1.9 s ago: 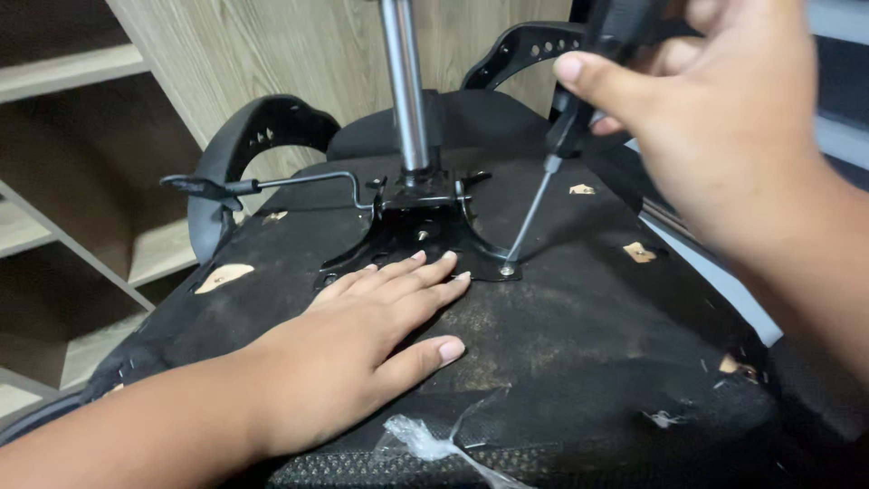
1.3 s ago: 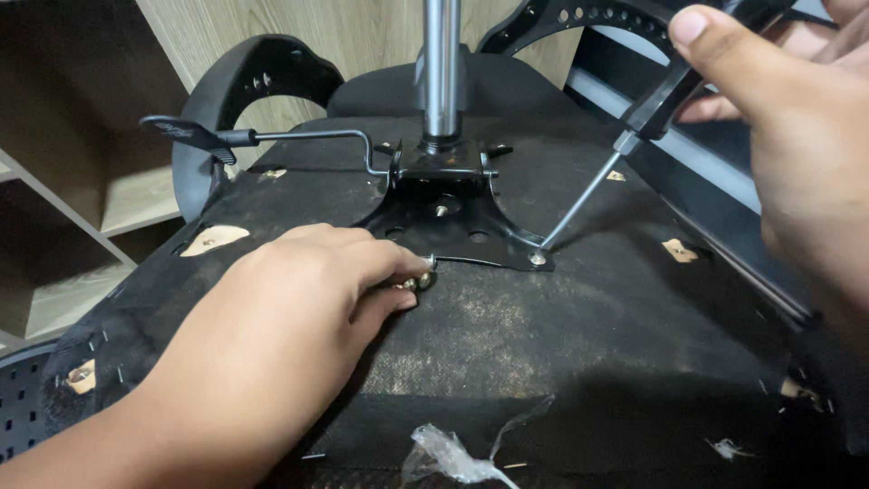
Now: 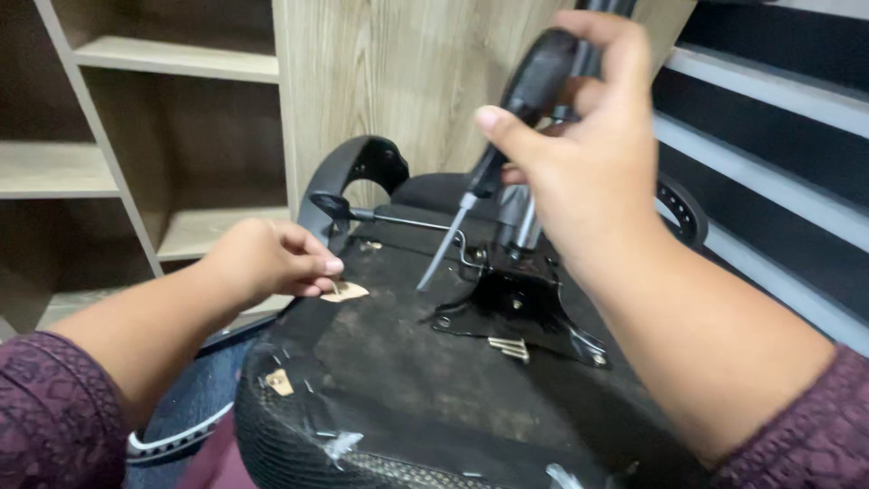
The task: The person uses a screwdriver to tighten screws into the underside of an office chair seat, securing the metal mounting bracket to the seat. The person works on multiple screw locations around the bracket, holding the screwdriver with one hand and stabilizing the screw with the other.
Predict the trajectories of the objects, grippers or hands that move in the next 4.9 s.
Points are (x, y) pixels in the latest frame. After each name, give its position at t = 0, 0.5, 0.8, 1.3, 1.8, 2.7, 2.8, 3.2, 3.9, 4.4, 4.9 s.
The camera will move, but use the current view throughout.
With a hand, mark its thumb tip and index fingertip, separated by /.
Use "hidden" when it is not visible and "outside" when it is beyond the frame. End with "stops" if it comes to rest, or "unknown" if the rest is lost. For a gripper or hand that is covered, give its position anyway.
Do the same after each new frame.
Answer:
black-handled screwdriver: (489, 166) (416, 178) (428, 196) (424, 207) (415, 198) (416, 171) (414, 169) (391, 159) (366, 154) (366, 158) (370, 170)
brass-coloured screw: (334, 285) (349, 279) (358, 276) (331, 292) (338, 282) (352, 277) (352, 277) (356, 276) (361, 286) (362, 288) (372, 294)
left hand: (337, 263)/(334, 269) (358, 298)/(360, 290) (358, 279)/(361, 278) (344, 278)/(335, 279) (346, 286)/(339, 281) (358, 291)/(345, 282) (357, 291)/(345, 283) (360, 282)/(353, 281) (367, 279)/(357, 285) (373, 280)/(360, 286) (383, 285)/(366, 293)
right hand: (483, 113)/(562, 22) (409, 134)/(465, 62) (431, 156)/(498, 91) (433, 171)/(501, 103) (414, 163)/(478, 88) (419, 142)/(486, 61) (414, 137)/(481, 55) (384, 132)/(435, 35) (355, 129)/(386, 32) (356, 121)/(374, 43) (337, 67)/(369, 71)

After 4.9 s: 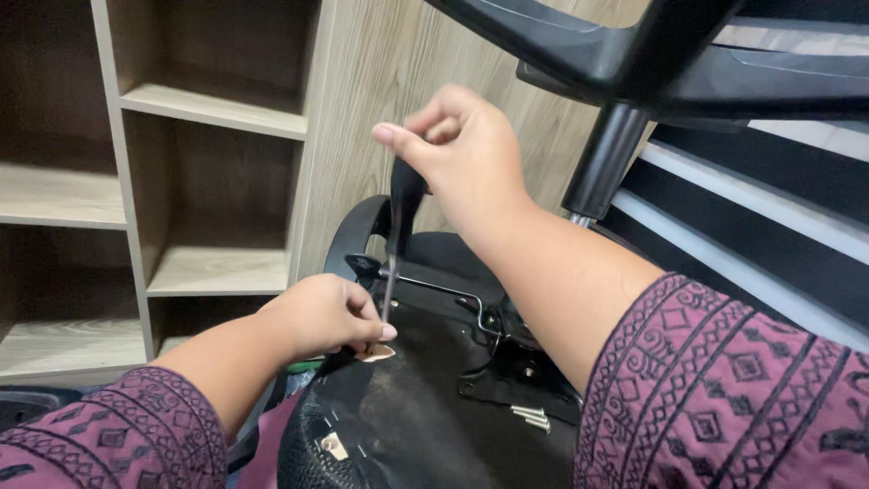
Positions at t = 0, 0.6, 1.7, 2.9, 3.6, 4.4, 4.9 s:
black-handled screwdriver: (399, 231) (406, 228) (403, 224) (390, 223) (396, 252) (395, 228) (397, 222)
right hand: (385, 139)/(412, 145) (405, 176)/(425, 125) (403, 125)/(426, 109) (387, 168)/(394, 108) (382, 177)/(389, 156) (392, 162)/(404, 119) (399, 154)/(412, 113)

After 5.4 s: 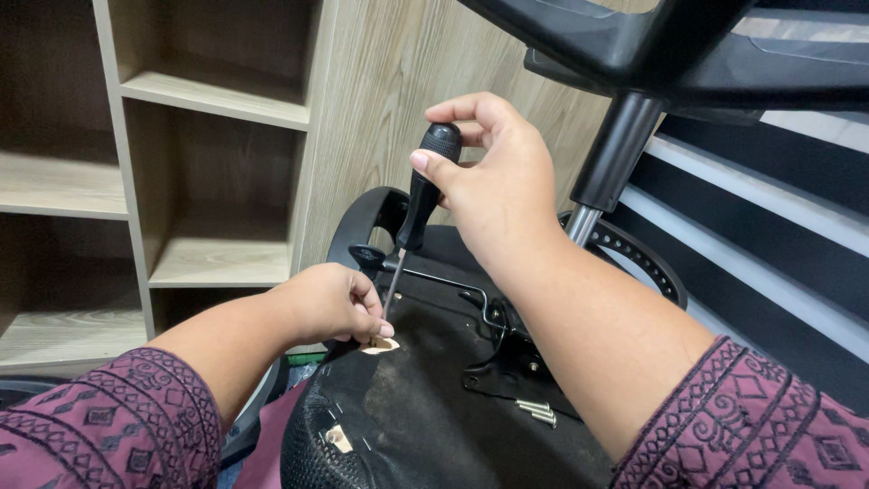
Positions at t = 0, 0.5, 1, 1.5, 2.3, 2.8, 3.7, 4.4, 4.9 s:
black-handled screwdriver: (413, 225) (414, 222) (417, 219) (439, 212) (437, 215) (431, 221) (408, 207) stops
left hand: (388, 336)/(374, 330) (392, 336)/(377, 329) (391, 334)/(377, 325) (377, 338)/(378, 322) (372, 339)/(376, 320) (374, 339)/(374, 321) (392, 309)/(374, 318) (385, 307)/(391, 315) (391, 314)/(389, 315)
right hand: (416, 159)/(431, 119) (418, 152)/(434, 114) (424, 147)/(443, 105) (443, 193)/(498, 108) (444, 194)/(501, 111) (430, 196)/(487, 116) (432, 111)/(422, 117) (425, 124)/(435, 113) (433, 108)/(441, 112)

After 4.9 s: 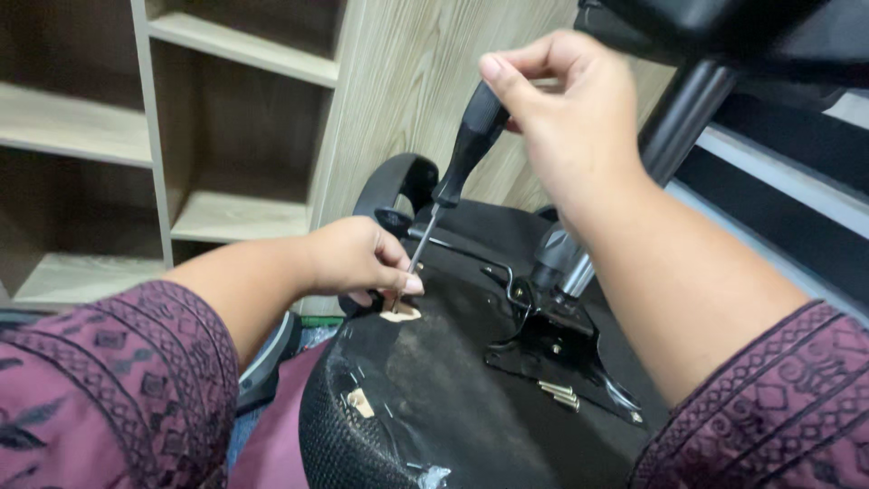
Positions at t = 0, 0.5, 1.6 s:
right hand: (488, 69)/(495, 75) (485, 94)/(480, 70) (461, 92)/(462, 71)

